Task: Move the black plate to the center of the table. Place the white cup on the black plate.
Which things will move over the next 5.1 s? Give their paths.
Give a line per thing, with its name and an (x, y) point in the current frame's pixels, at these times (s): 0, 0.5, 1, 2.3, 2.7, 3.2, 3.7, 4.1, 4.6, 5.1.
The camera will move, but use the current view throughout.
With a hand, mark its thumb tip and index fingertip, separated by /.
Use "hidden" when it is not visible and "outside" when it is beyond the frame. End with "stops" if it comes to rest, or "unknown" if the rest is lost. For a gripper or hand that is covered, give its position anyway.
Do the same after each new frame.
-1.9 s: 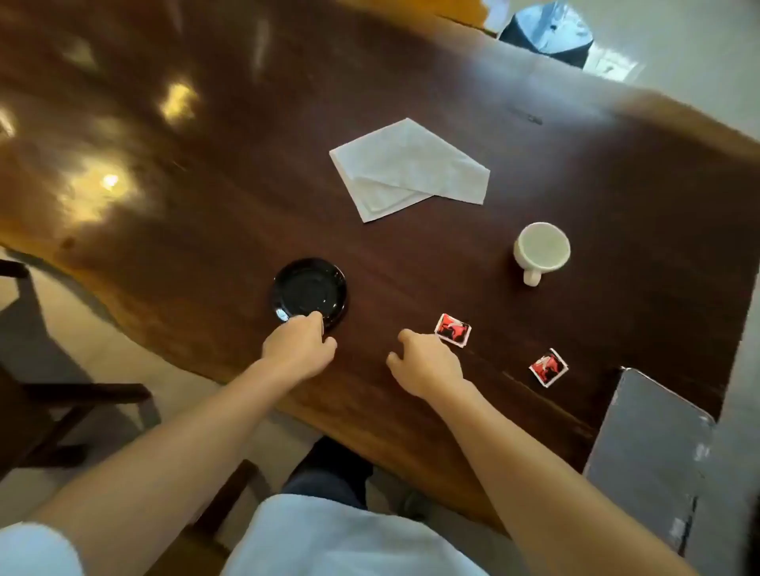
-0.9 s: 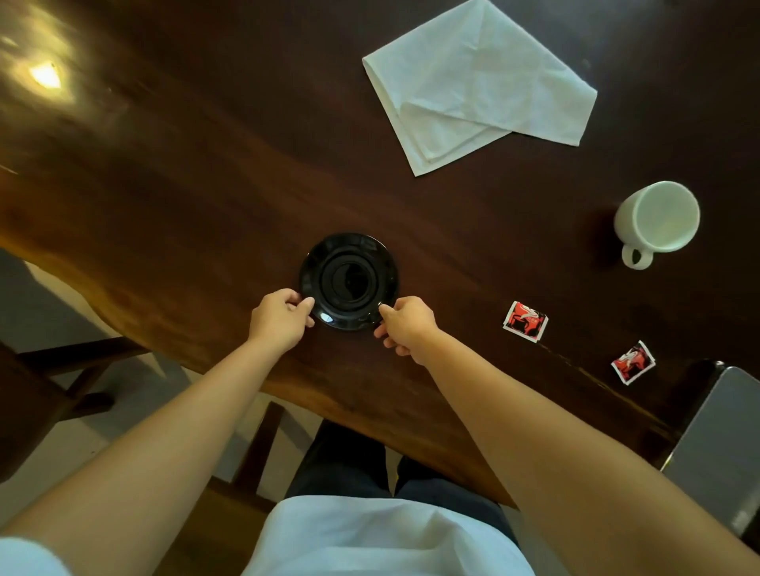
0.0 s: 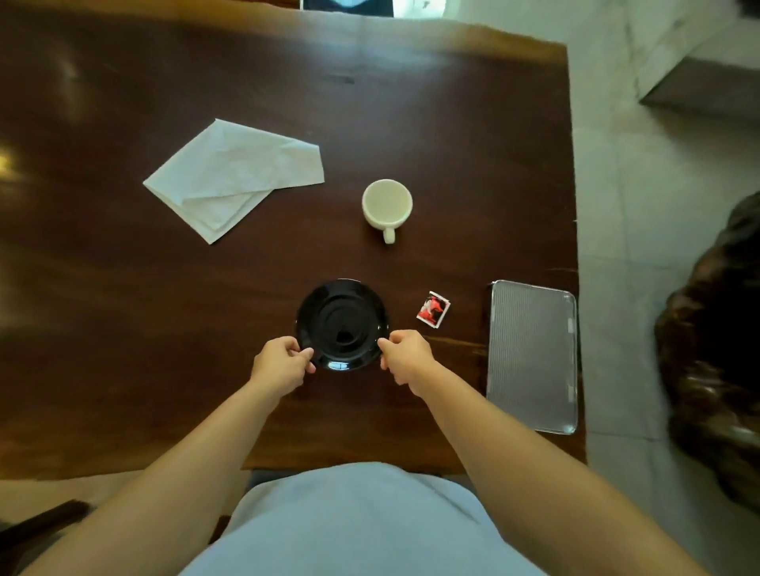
black plate: (342, 324) (420, 345) (433, 361) (452, 360) stops
white cup: (387, 207) (387, 207) (387, 207) (387, 207) (387, 207) (387, 207) (387, 207) (392, 220) (426, 281) (455, 357)
left hand: (309, 349)/(307, 361) (386, 365)/(384, 370) (400, 380)/(388, 376) (432, 388)/(415, 373) (426, 385)/(415, 375) (377, 291)/(382, 291) (373, 232)/(359, 191) (390, 246)/(377, 204) (420, 308)/(415, 264) (444, 383)/(441, 339)
right hand: (381, 340)/(380, 353) (455, 366)/(453, 380) (470, 380)/(468, 392) (491, 393)/(489, 386) (492, 394)/(488, 390) (457, 285)/(450, 288) (406, 235)/(419, 194) (391, 246)/(410, 217) (420, 304)/(439, 274) (456, 374)/(468, 347)

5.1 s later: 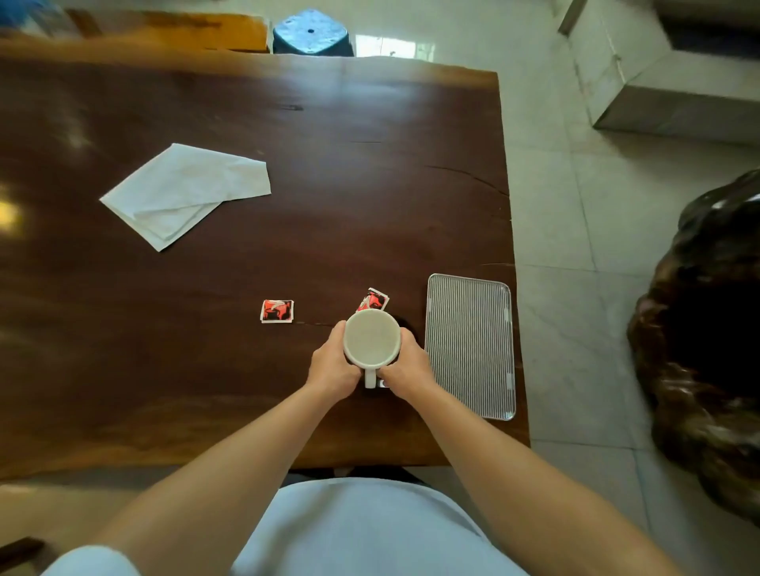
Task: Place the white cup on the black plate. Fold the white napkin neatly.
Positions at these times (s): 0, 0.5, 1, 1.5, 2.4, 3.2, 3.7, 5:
white cup: (372, 341) (395, 349) (388, 351) stops
left hand: (361, 366)/(357, 324) (381, 376)/(383, 336) (376, 376)/(376, 337) (367, 375)/(367, 329) (334, 374)/(330, 346) (218, 374)/(216, 367) (166, 361)/(167, 356) (143, 220)/(150, 211)
right hand: (372, 356)/(387, 332) (394, 372)/(408, 341) (386, 372)/(403, 345) (396, 377)/(406, 346) (411, 362)/(427, 336) (293, 344)/(290, 338) (222, 326)/(222, 325) (221, 205)/(215, 205)

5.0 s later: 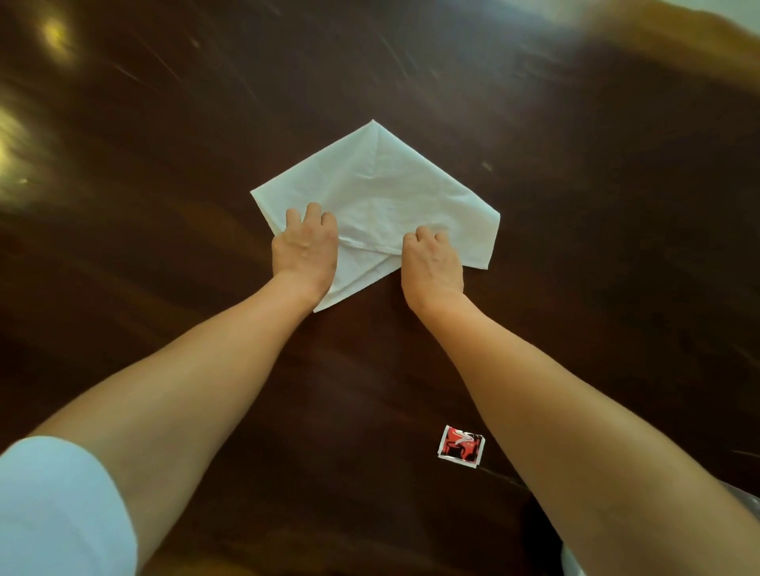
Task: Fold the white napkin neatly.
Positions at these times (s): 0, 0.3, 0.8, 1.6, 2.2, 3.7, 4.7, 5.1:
white cloth napkin: (373, 208) (391, 275) (421, 418) (646, 510) outside (437, 347) (431, 342) (428, 351)
left hand: (306, 246)/(316, 230) (343, 277)/(361, 252) (344, 374)/(368, 365) unknown
right hand: (423, 258)/(410, 250) (424, 319)/(415, 316) (541, 408)/(532, 406) outside outside (579, 288)/(570, 291) (548, 382)/(553, 361) (548, 416)/(558, 404)

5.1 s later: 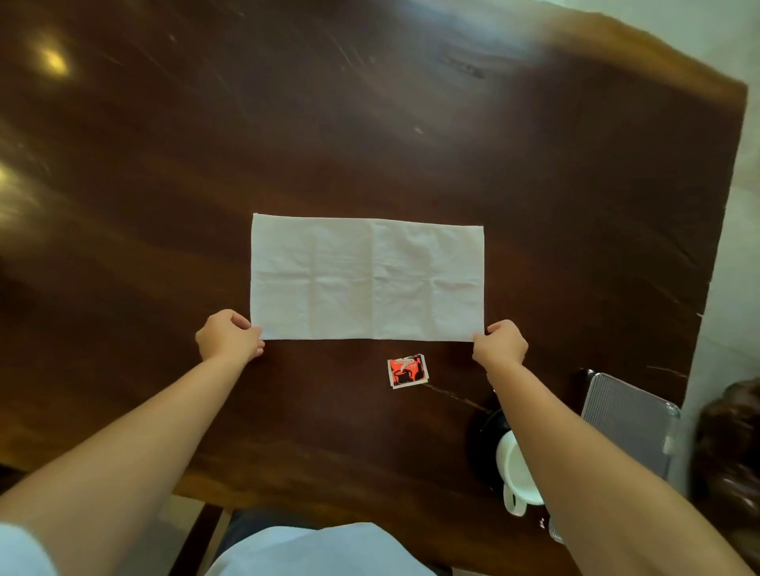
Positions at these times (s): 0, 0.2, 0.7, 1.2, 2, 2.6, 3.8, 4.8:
white cloth napkin: (370, 280) (367, 283) (358, 289) (368, 280) (376, 284) (360, 282) (401, 232) (362, 285)

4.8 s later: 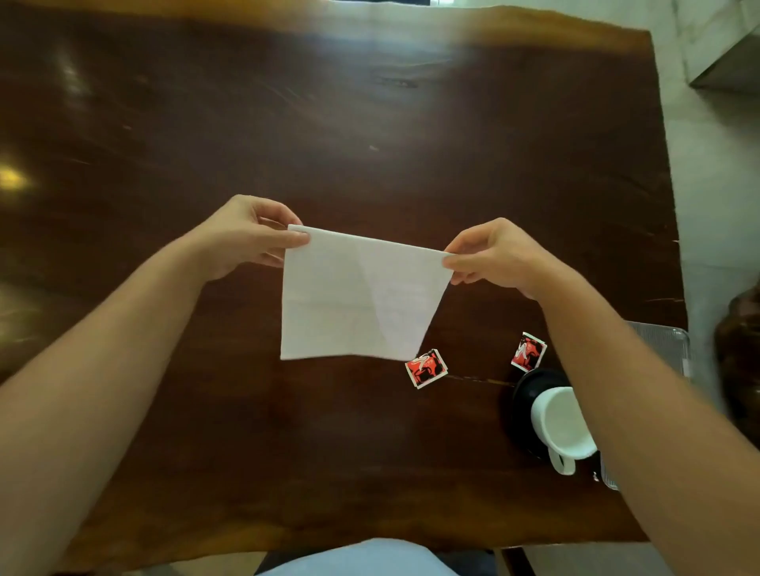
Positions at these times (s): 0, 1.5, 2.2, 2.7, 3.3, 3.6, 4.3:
white cloth napkin: (361, 296) (370, 306) (362, 300) (369, 302) (372, 305) (372, 307) (365, 311)
left hand: (311, 237)/(304, 240) (368, 324)/(365, 287) (349, 301)/(348, 268) (349, 298)/(348, 264) (317, 308)/(309, 305) (317, 328)/(310, 318) (299, 309)/(298, 308)
right hand: (442, 259)/(439, 261) (396, 316)/(394, 298) (353, 318)/(368, 282) (393, 317)/(397, 281) (425, 327)/(426, 325) (419, 338)/(424, 329) (420, 338)/(424, 333)

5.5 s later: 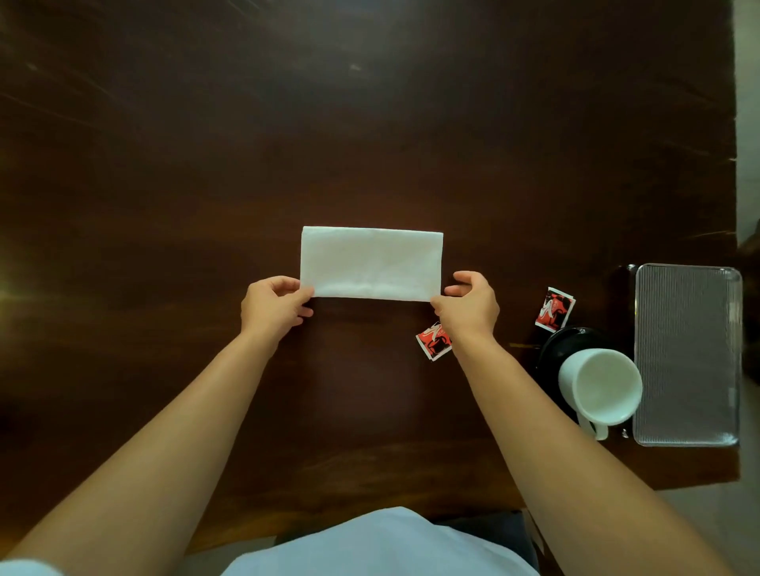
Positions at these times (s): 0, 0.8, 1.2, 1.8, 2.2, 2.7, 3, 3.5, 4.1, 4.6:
white cloth napkin: (372, 264) (368, 258) (367, 255) (368, 246) (367, 249) (367, 248) (368, 248) (368, 243) stops
left hand: (312, 287)/(306, 285) (355, 301)/(337, 245) (355, 295)/(326, 235) (360, 292)/(327, 236) (344, 285)/(325, 236) (337, 287)/(327, 235) (302, 289)/(316, 279) (292, 279)/(306, 276) (370, 258)/(364, 218) (363, 253)/(347, 213)
right hand: (435, 296)/(456, 273) (432, 278)/(448, 264) (431, 263)/(434, 259) (436, 245)/(434, 245) (440, 256)/(441, 256) (438, 247)/(435, 245) (437, 251)/(435, 250) (434, 253)/(434, 252) (438, 256)/(427, 239) (375, 244)/(382, 202)

